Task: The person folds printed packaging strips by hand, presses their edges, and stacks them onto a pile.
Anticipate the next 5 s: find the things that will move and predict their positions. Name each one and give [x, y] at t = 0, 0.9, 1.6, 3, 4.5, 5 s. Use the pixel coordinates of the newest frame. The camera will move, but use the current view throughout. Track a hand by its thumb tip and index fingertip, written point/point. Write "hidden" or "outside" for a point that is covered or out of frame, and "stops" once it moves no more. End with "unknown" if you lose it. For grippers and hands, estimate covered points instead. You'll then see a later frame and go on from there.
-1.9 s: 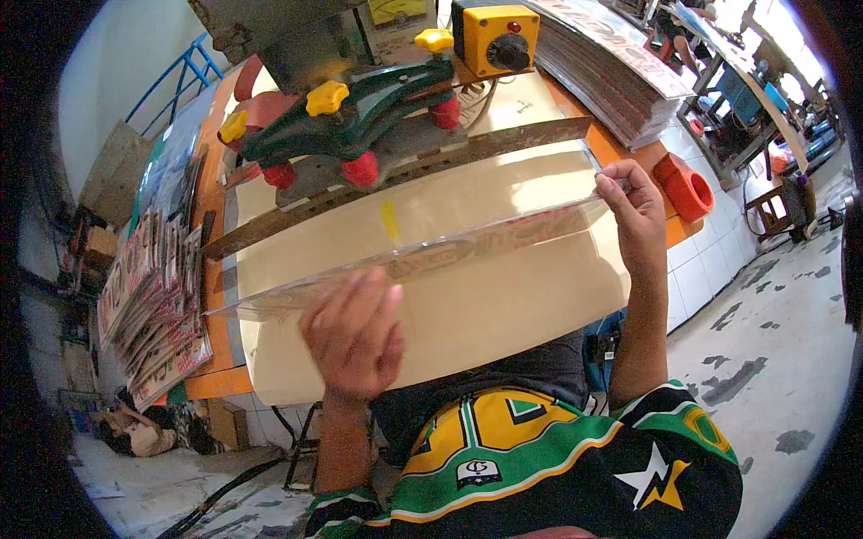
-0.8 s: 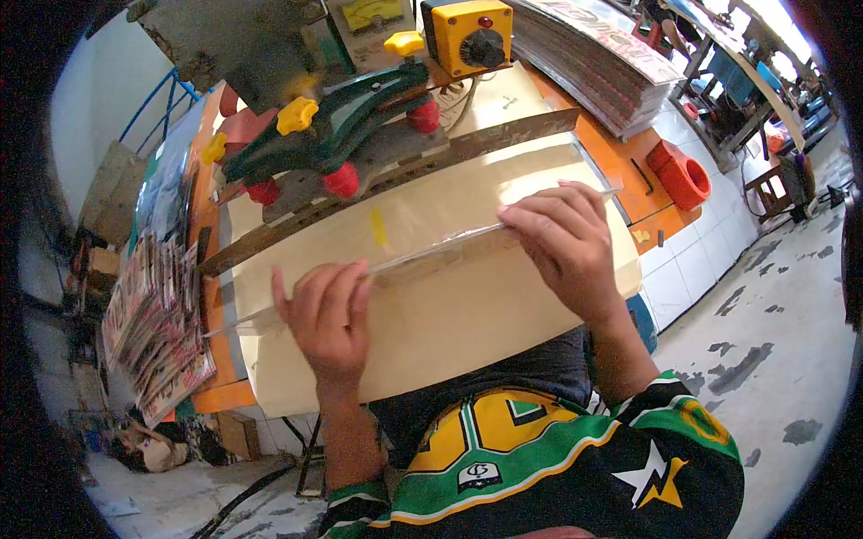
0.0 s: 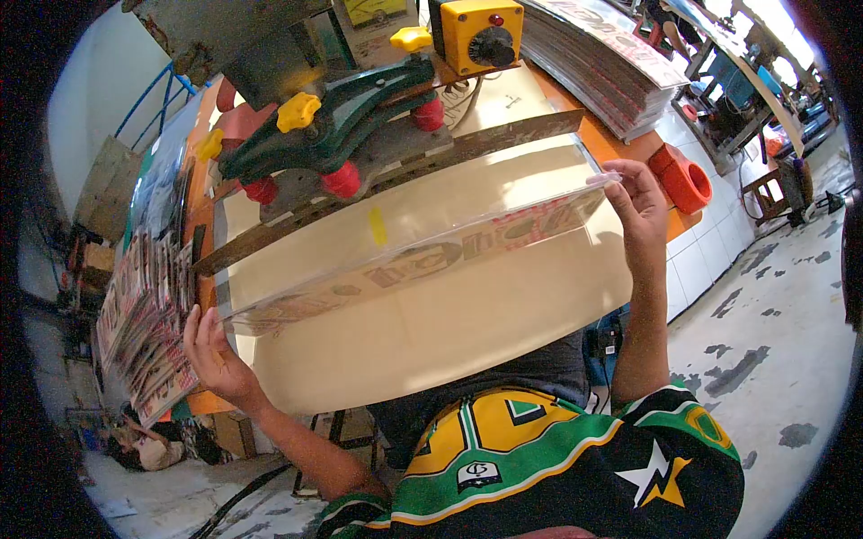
printed packaging strip in clear plastic: [418, 263] [371, 289] [349, 309] [357, 306] [512, 281] [593, 300]
left hand: [216, 326]/[209, 311] [388, 310]/[365, 270] [514, 248]/[513, 231] [506, 244]/[515, 227] [118, 376]/[116, 365] [108, 398]/[108, 378]
right hand: [603, 185]/[600, 172] [479, 258]/[469, 243] [480, 263]/[471, 258] [483, 267]/[468, 252] [711, 197]/[694, 186] [751, 191]/[737, 179]

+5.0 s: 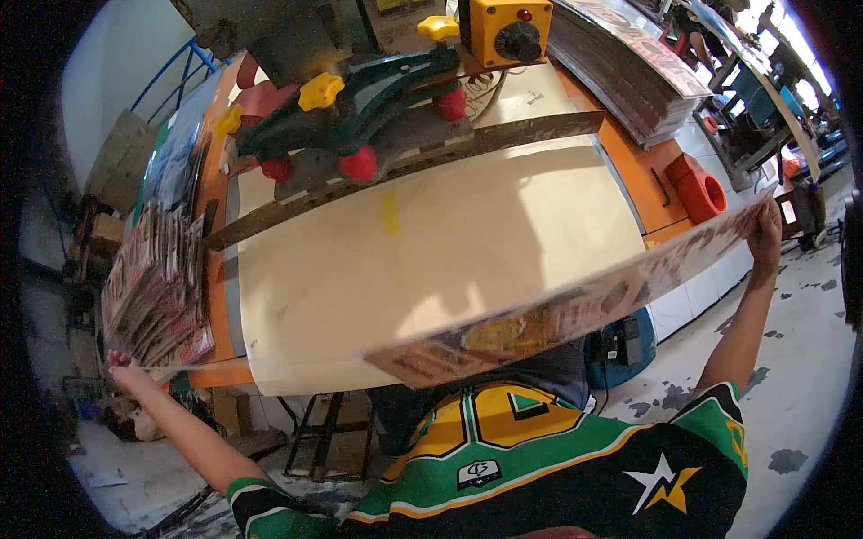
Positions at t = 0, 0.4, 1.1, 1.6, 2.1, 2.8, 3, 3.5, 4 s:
printed packaging strip in clear plastic: [600, 303] [599, 306] [582, 241] [545, 248] [460, 276] [510, 337] [513, 280] [490, 252] [493, 243]
left hand: [108, 368]/[109, 348] [113, 366]/[113, 353] [182, 295]/[166, 273] [327, 295]/[335, 291] [217, 290]/[232, 289] [161, 393]/[164, 389] [148, 426]/[154, 413] [157, 498]/[145, 491] [198, 345]/[205, 336]
right hand: [765, 209]/[752, 196] [760, 207]/[748, 199] [742, 188]/[732, 174] [728, 189]/[717, 174] [665, 247]/[655, 237] [701, 296]/[689, 288] [705, 275]/[700, 257] [688, 243]/[681, 227] [691, 240]/[685, 224]

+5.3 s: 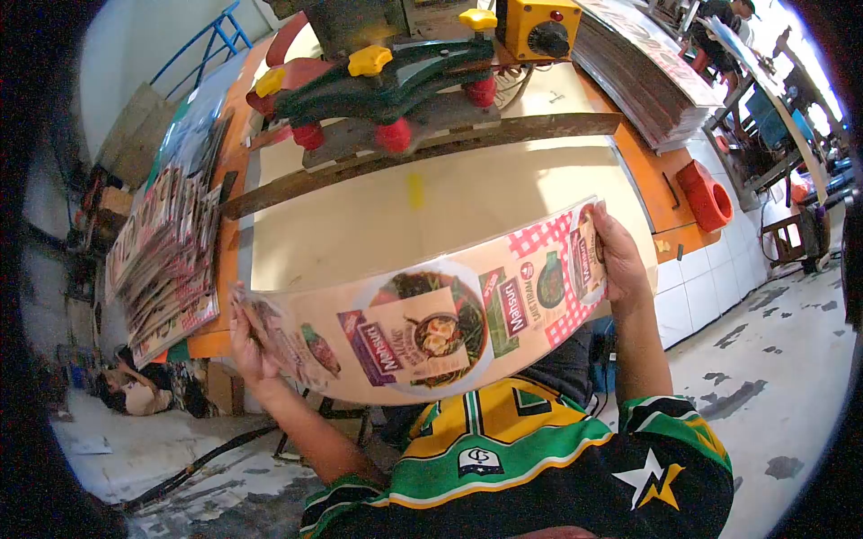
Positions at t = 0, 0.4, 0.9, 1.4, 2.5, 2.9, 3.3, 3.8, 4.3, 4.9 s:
printed packaging strip in clear plastic: [411, 330] [419, 300] [445, 240] [445, 244] [473, 233] [436, 236] [438, 231] [338, 270] [124, 235] [148, 188]
left hand: [237, 310]/[237, 288] [227, 305]/[230, 282] [244, 281]/[238, 260] [253, 283]/[256, 259] [253, 281]/[248, 260] [228, 307]/[259, 263] [369, 289]/[371, 273] [374, 308]/[369, 285] [142, 268]/[138, 256] [156, 233]/[156, 219]
right hand: [602, 201]/[573, 213] [629, 186]/[595, 190] [645, 169]/[627, 172] [640, 172]/[624, 175] [647, 182]/[634, 171] [636, 183]/[625, 175] [636, 184]/[624, 177] [561, 214]/[552, 209] [531, 234]/[525, 238] [529, 239]/[525, 243]

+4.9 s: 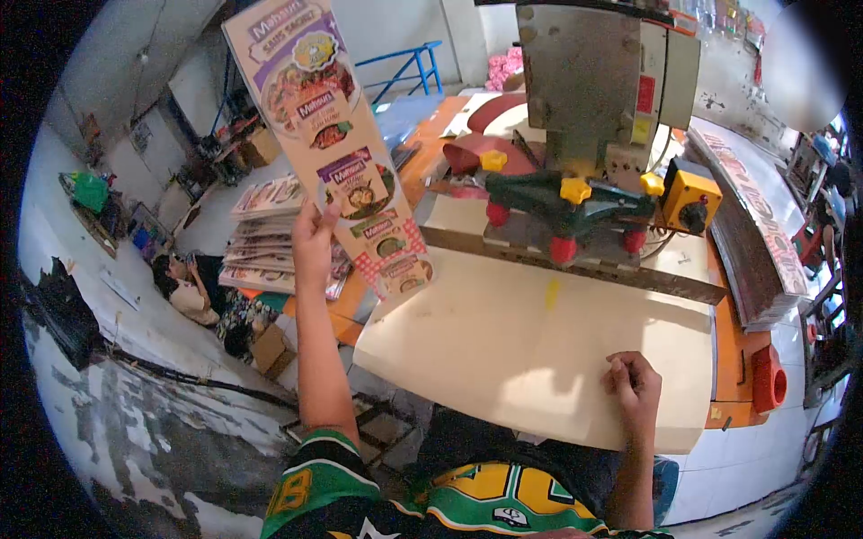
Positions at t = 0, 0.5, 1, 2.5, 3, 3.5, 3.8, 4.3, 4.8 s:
printed packaging strip in clear plastic: [344, 164] [343, 161] [337, 161] [340, 168] [321, 110] [325, 135] [322, 151] [311, 145] [301, 142]
left hand: [334, 202]/[335, 191] [354, 221]/[353, 209] [348, 223]/[351, 214] [384, 285]/[385, 289] [376, 238]/[378, 246] [366, 210]/[380, 220] [362, 211]/[377, 211] [365, 218]/[373, 215] [370, 216]/[380, 219]

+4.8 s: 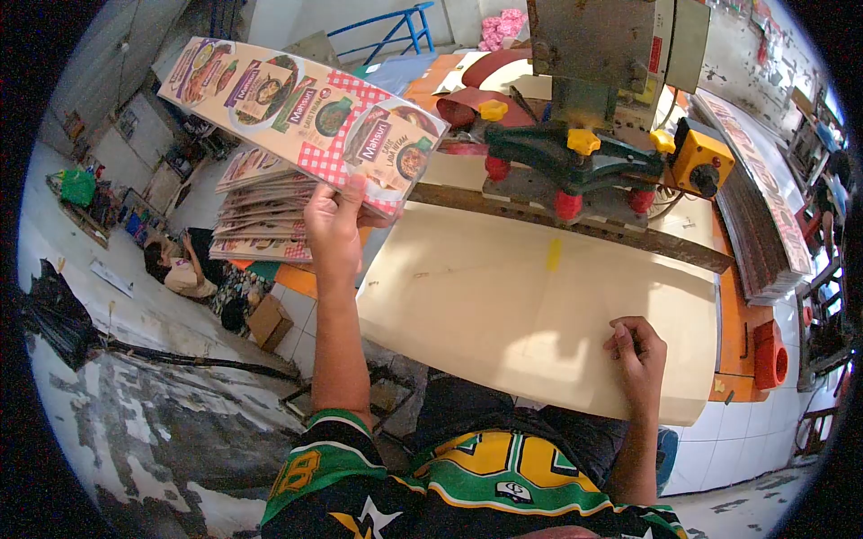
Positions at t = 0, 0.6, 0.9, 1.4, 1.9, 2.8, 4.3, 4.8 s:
printed packaging strip in clear plastic: [276, 94] [272, 125] [260, 114] [273, 153] [277, 151] [287, 148] stops
printed packaging strip in clear plastic: [760, 170] [760, 170] [760, 170] [760, 170] [760, 170] [760, 170] [780, 212] [800, 248]
left hand: [358, 173]/[369, 176] [366, 171]/[367, 198] [343, 155]/[352, 178] [301, 132]/[308, 148] [307, 148]/[308, 166] [407, 250]/[409, 269] [466, 300]/[461, 313] [464, 302]/[461, 315]
right hand: [621, 328]/[616, 328] [622, 325]/[616, 327] [621, 326]/[616, 328] [622, 327]/[617, 328] [623, 325]/[617, 327] [658, 331]/[648, 329] [825, 331]/[818, 321] unknown

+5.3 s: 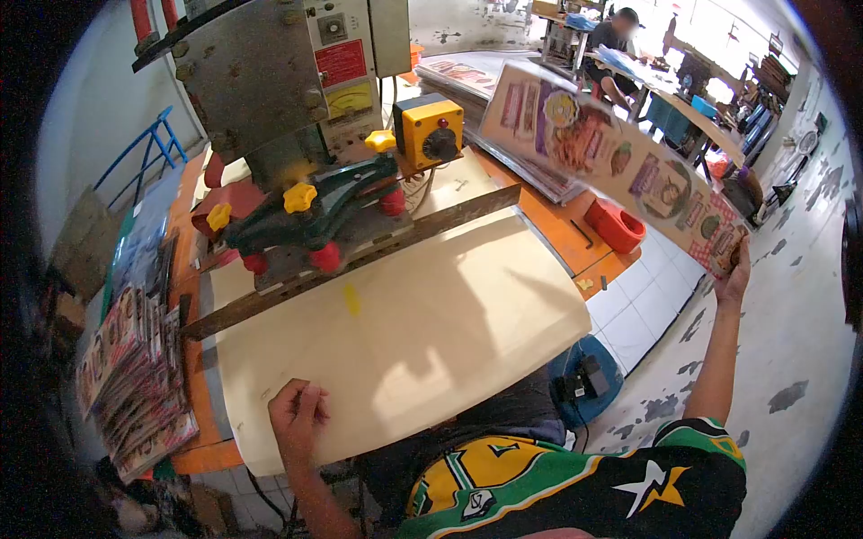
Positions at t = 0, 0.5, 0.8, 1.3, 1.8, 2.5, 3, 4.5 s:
printed packaging strip in clear plastic: [634, 164] [545, 344] [413, 320] [383, 323] [383, 332] [380, 346] [387, 351] [390, 323]
left hand: [312, 384]/[321, 397] [363, 401]/[361, 377] [216, 382]/[215, 380] [219, 394]/[221, 396] [214, 392]/[218, 394] [204, 377]/[213, 374] [209, 371]/[222, 375] [227, 395]/[227, 386]
right hand: [744, 240]/[734, 227] [682, 230]/[670, 236] [607, 213]/[587, 212] [539, 253]/[529, 245] [544, 266]/[532, 258] [530, 242]/[507, 241] [525, 242]/[510, 243] [547, 247]/[535, 238]

